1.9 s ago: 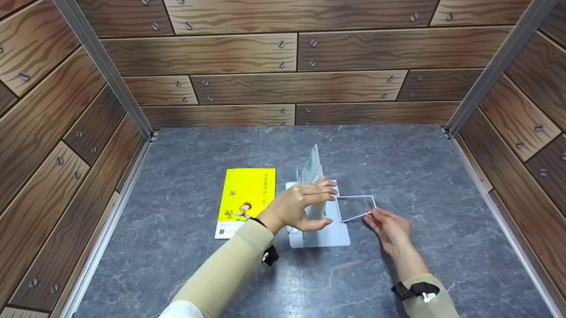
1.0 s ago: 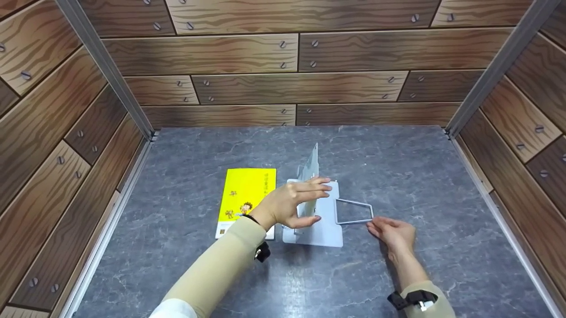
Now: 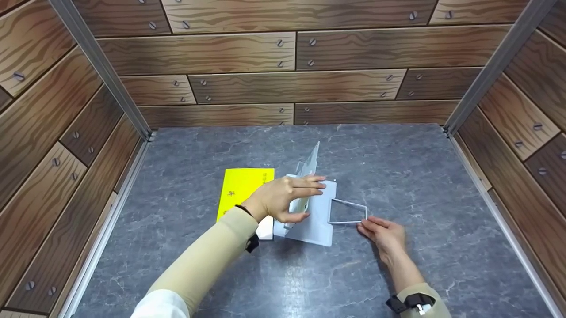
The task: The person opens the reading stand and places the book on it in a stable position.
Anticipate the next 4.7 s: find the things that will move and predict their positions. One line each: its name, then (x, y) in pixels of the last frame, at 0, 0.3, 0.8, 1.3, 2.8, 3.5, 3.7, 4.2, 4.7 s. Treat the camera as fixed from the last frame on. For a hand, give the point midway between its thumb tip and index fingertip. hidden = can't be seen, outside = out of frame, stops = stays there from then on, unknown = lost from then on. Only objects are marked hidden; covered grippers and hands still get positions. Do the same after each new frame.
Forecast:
left hand: (324, 206) (319, 204) (316, 199) (316, 197) (322, 200) (326, 203) (329, 205) (332, 206) (339, 211)
right hand: (370, 222) (371, 220) (373, 226) (372, 223) (354, 215) (342, 218) (340, 219) stops

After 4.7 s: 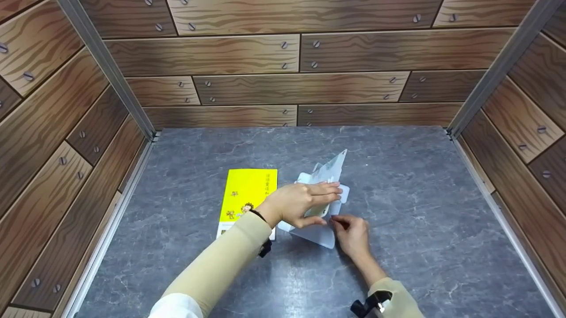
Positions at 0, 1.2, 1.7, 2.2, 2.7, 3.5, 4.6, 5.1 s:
left hand: (342, 212) (350, 220) (348, 217) (346, 216) (345, 215) (337, 191) (338, 167) (345, 166)
right hand: (339, 221) (342, 226) (341, 226) (342, 225) (342, 225) (337, 226) (332, 230) (332, 228)

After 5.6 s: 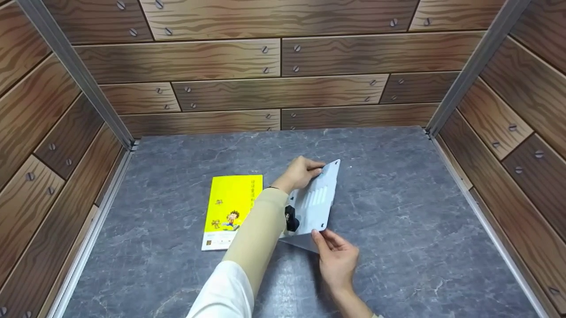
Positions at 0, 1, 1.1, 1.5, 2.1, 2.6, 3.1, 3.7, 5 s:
left hand: (331, 171) (326, 173) (324, 172) (319, 171) (310, 170) (307, 172) (304, 174) (301, 176) (298, 181)
right hand: (323, 231) (338, 234) (341, 233) (348, 230) (357, 218) (361, 213) (364, 208) (366, 202) (369, 193)

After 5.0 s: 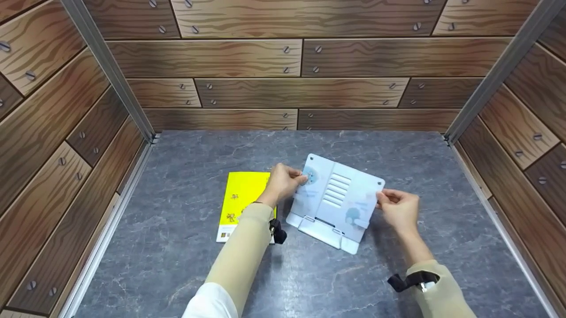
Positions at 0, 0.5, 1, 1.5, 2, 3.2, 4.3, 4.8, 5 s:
left hand: (313, 181) (312, 183) (312, 186) (312, 188) (312, 190) (313, 191) (264, 192) (246, 196) (240, 197)
right hand: (384, 196) (385, 192) (384, 188) (383, 184) (382, 183) (382, 181) (344, 200) (315, 208) (306, 211)

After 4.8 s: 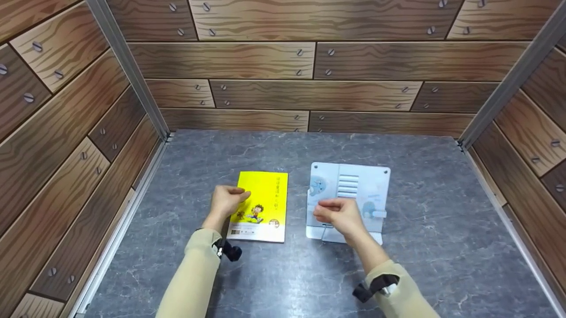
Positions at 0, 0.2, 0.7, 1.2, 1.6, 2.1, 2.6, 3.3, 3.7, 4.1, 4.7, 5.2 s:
left hand: (256, 195) (251, 196) (244, 201) (243, 203) (244, 204) (244, 205) (245, 206) (246, 206) (246, 201) (247, 199) (242, 201) (241, 199)
right hand: (325, 209) (315, 211) (300, 219) (296, 217) (295, 217) (295, 217) (293, 218) (292, 219) (292, 217) stops

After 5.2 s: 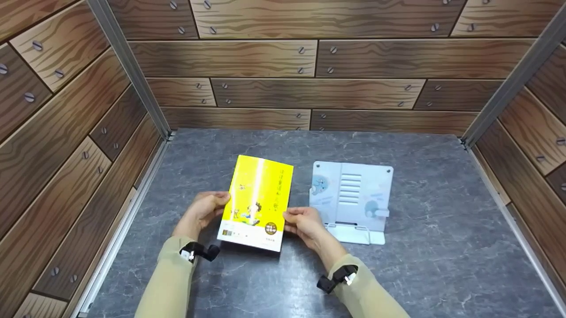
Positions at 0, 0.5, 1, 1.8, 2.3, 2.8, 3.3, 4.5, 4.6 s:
yellow children's book: (257, 201) (261, 195) (268, 188) (283, 181) (294, 177) (305, 171) (317, 167) (342, 160) (343, 159)
left hand: (243, 198) (245, 193) (251, 189) (265, 183) (274, 179) (284, 175) (296, 171) (319, 165) (319, 165)
right hand: (291, 215) (296, 207) (304, 200) (321, 189) (331, 185) (341, 180) (354, 175) (375, 170) (376, 170)

